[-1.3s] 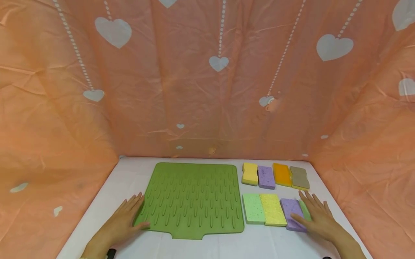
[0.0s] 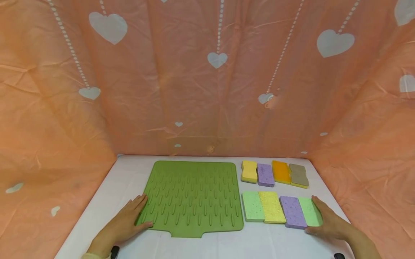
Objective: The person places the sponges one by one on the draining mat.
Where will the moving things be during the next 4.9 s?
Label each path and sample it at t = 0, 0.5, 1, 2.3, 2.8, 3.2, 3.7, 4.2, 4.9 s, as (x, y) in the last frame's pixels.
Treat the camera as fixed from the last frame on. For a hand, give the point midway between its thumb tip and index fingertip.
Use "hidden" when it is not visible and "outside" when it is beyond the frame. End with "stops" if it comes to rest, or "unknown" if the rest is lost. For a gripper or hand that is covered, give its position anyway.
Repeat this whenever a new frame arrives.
light green sponge: (311, 212) (311, 212) (311, 212) (312, 197) (295, 186) (274, 183) (251, 180) (230, 178) (205, 177)
right hand: (307, 213) (310, 212) (310, 213) (311, 199) (293, 188) (273, 184) (249, 181) (229, 179) (203, 178)

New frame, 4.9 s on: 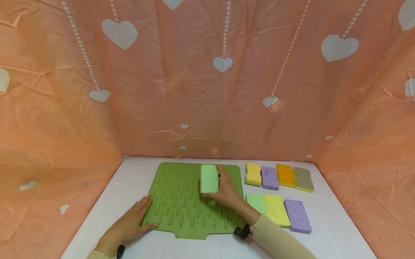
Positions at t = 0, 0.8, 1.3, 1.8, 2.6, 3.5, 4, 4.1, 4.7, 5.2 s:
light green sponge: (209, 178) (186, 174) (178, 172) (176, 169) (171, 169) stops
right hand: (208, 179) (185, 175) (178, 173) (175, 170) (171, 170) (171, 171) (173, 173) (173, 173) (173, 173) (182, 175)

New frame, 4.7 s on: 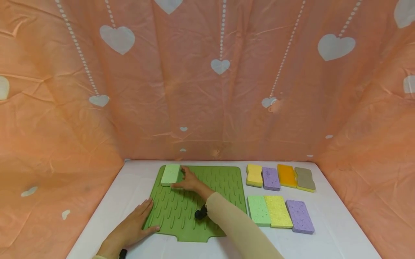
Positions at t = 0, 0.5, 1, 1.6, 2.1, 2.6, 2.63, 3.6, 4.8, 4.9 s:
right hand: (174, 175) (182, 177) (195, 179) (215, 181) (232, 187) (251, 192) (253, 192) (284, 200) (296, 213) (296, 213)

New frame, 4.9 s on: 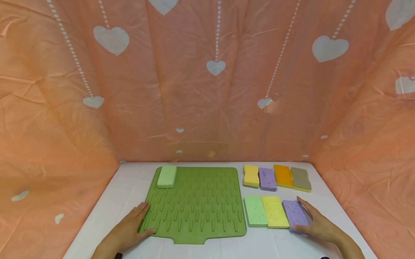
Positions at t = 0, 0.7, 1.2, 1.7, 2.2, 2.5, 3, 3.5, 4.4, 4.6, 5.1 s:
purple rectangular sponge: (296, 216) (296, 216) (296, 216) (300, 211) (293, 203) (286, 201) (273, 196) (260, 190) (235, 185) (230, 184) (219, 180)
right hand: (293, 214) (295, 217) (295, 217) (299, 212) (293, 203) (285, 201) (272, 196) (259, 190) (233, 185) (228, 184) (218, 181)

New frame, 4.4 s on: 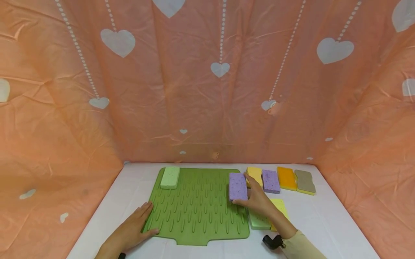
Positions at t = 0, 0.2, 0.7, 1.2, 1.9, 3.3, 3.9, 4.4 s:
purple rectangular sponge: (238, 187) (233, 186) (222, 182) (211, 181) (200, 181) (188, 177) stops
right hand: (236, 186) (231, 186) (221, 182) (209, 181) (198, 180) (187, 177) stops

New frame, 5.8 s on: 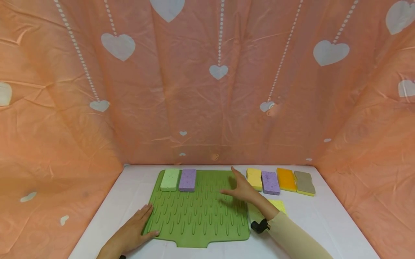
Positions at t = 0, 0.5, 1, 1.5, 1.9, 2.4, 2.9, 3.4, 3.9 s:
right hand: (224, 179) (239, 180) (256, 180) (272, 182) (284, 182) (299, 183) (305, 183) stops

